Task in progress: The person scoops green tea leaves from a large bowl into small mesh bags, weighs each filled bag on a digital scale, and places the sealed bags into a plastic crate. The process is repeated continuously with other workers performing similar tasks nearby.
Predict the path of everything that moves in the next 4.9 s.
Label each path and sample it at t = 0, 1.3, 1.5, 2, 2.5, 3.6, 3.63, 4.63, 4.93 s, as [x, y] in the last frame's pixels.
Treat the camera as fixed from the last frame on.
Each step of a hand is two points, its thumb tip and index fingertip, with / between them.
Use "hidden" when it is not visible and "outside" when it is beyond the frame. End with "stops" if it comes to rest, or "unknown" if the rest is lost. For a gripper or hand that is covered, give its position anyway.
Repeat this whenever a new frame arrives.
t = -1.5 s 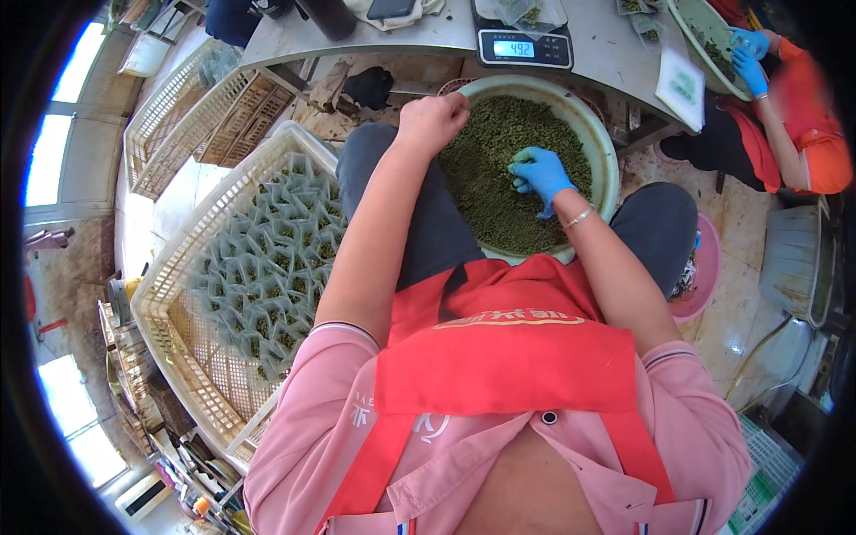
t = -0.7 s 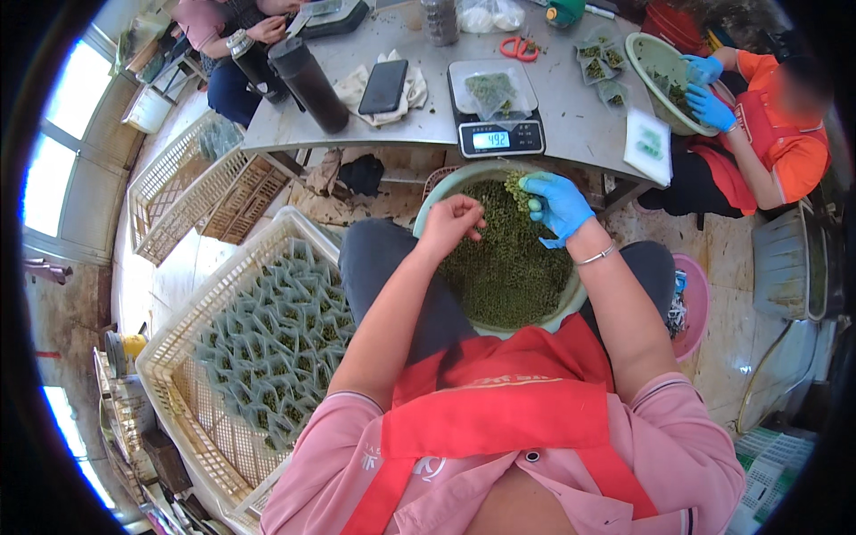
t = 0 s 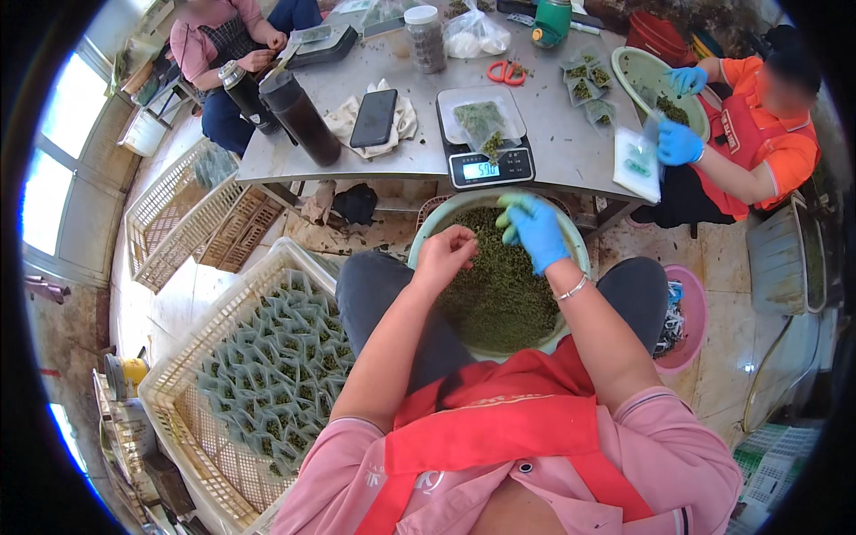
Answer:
small clear bag of greens: [481, 124] [481, 124] [481, 124] [481, 124] [481, 124] [482, 125] [482, 125] [443, 168] [421, 168]
handful of green sprigs: [508, 211] [505, 210] [505, 162] hidden hidden hidden hidden hidden hidden
left hand: [476, 245]/[474, 241] [483, 243]/[482, 236] [482, 244]/[481, 238] [484, 236]/[485, 241] [489, 258]/[485, 264] [431, 190]/[424, 172] [420, 180]/[413, 163] [438, 191]/[424, 157] [433, 176]/[407, 166]
right hand: [509, 207]/[505, 198] [529, 206]/[523, 201] [519, 173]/[516, 163] [510, 216]/[507, 187] [509, 247]/[509, 245] [497, 178]/[494, 160] [494, 174]/[491, 156] [446, 195]/[442, 187] [567, 86]/[570, 79]

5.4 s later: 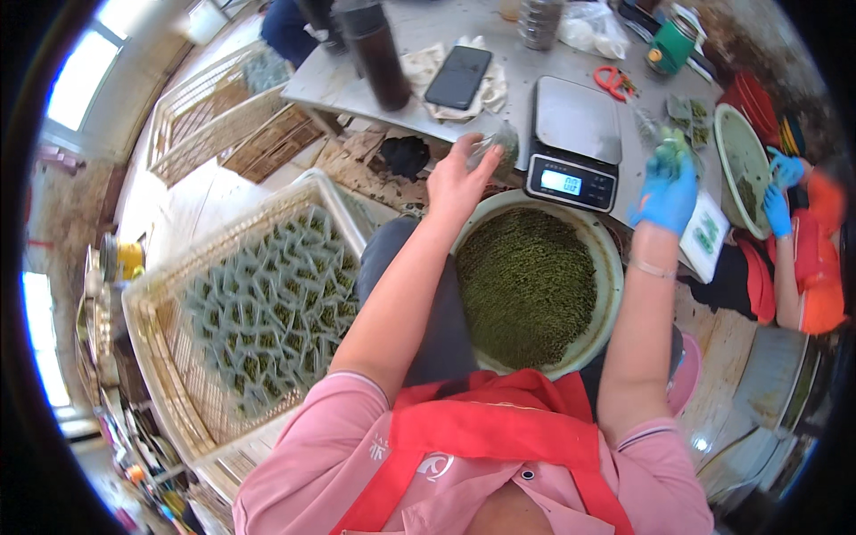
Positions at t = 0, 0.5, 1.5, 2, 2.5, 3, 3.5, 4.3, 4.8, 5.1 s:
small clear bag of greens: [496, 147] [170, 274] hidden hidden hidden hidden hidden hidden hidden hidden
small clear bag of greens: [655, 134] [590, 133] [590, 133] [584, 134] [518, 150] [511, 157] [498, 137] [152, 321] [166, 304] hidden
small clear bag of greens: [696, 175] [696, 175] [696, 175] [696, 175] [696, 175] [696, 175] [690, 175] [587, 139] stops
left hand: [499, 151]/[476, 139] [172, 271]/[168, 268] [270, 195]/[252, 167] [516, 167]/[514, 149] [506, 188]/[494, 146] [494, 179]/[502, 144] [503, 156]/[479, 137] [157, 319]/[154, 325] [172, 301]/[160, 305] [246, 237]/[228, 216]
right hand: [681, 153]/[675, 135] [611, 229]/[604, 212] [502, 341]/[504, 333] [584, 199]/[591, 173] [524, 182]/[514, 162] [508, 191]/[506, 162] [694, 166]/[692, 163] [592, 241]/[584, 223] [520, 318]/[520, 303] [503, 340]/[499, 336]

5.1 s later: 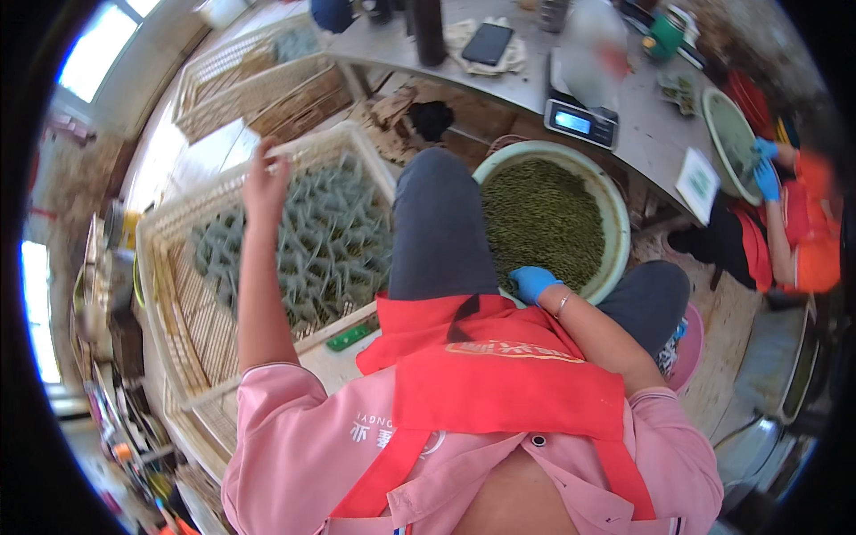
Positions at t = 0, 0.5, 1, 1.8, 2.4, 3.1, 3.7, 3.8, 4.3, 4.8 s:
small clear bag of greens: [592, 88] [592, 88] [592, 88] [592, 88] [592, 88] [575, 83] [539, 108] [539, 109] [529, 103] [417, 101]
small clear bag of greens: hidden hidden hidden hidden hidden hidden [680, 100] [680, 100] [673, 106] [592, 87]
left hand: [287, 157]/[271, 139] [517, 158]/[517, 147] [521, 162]/[521, 154] [521, 166]/[519, 159] [524, 168]/[524, 161] [529, 113]/[522, 87] [520, 131]/[521, 100] [522, 133]/[526, 103] [535, 122]/[505, 100] [423, 111]/[407, 102]
right hand: [519, 287]/[514, 284] [588, 195]/[588, 188] [523, 255]/[524, 250] [611, 139]/[610, 131] [592, 154]/[596, 142] [576, 106]/[574, 98] [533, 135]/[530, 123] [532, 134]/[530, 125] [682, 107]/[677, 101] [622, 118]/[623, 103]

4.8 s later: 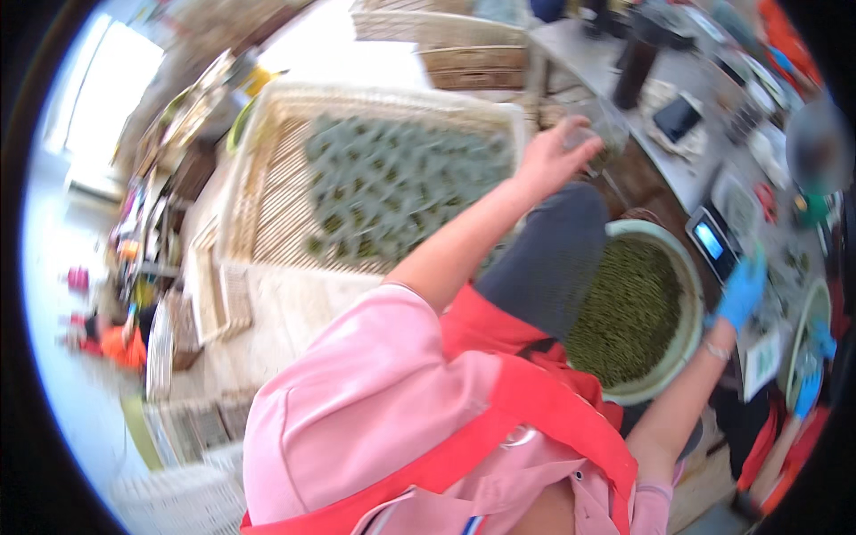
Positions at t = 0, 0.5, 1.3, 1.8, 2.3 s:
small clear bag of greens: [598, 135] [285, 167] hidden hidden hidden
pinch of green sprigs: hidden hidden hidden [732, 237] [709, 268]
left hand: [597, 147]/[585, 127] [296, 163]/[281, 170] [598, 225]/[614, 210] [639, 291]/[644, 284] [652, 279]/[664, 258]
right hand: [747, 257]/[755, 244] [660, 297]/[665, 279] [628, 316]/[628, 311] [716, 267]/[728, 237] [696, 276]/[707, 274]

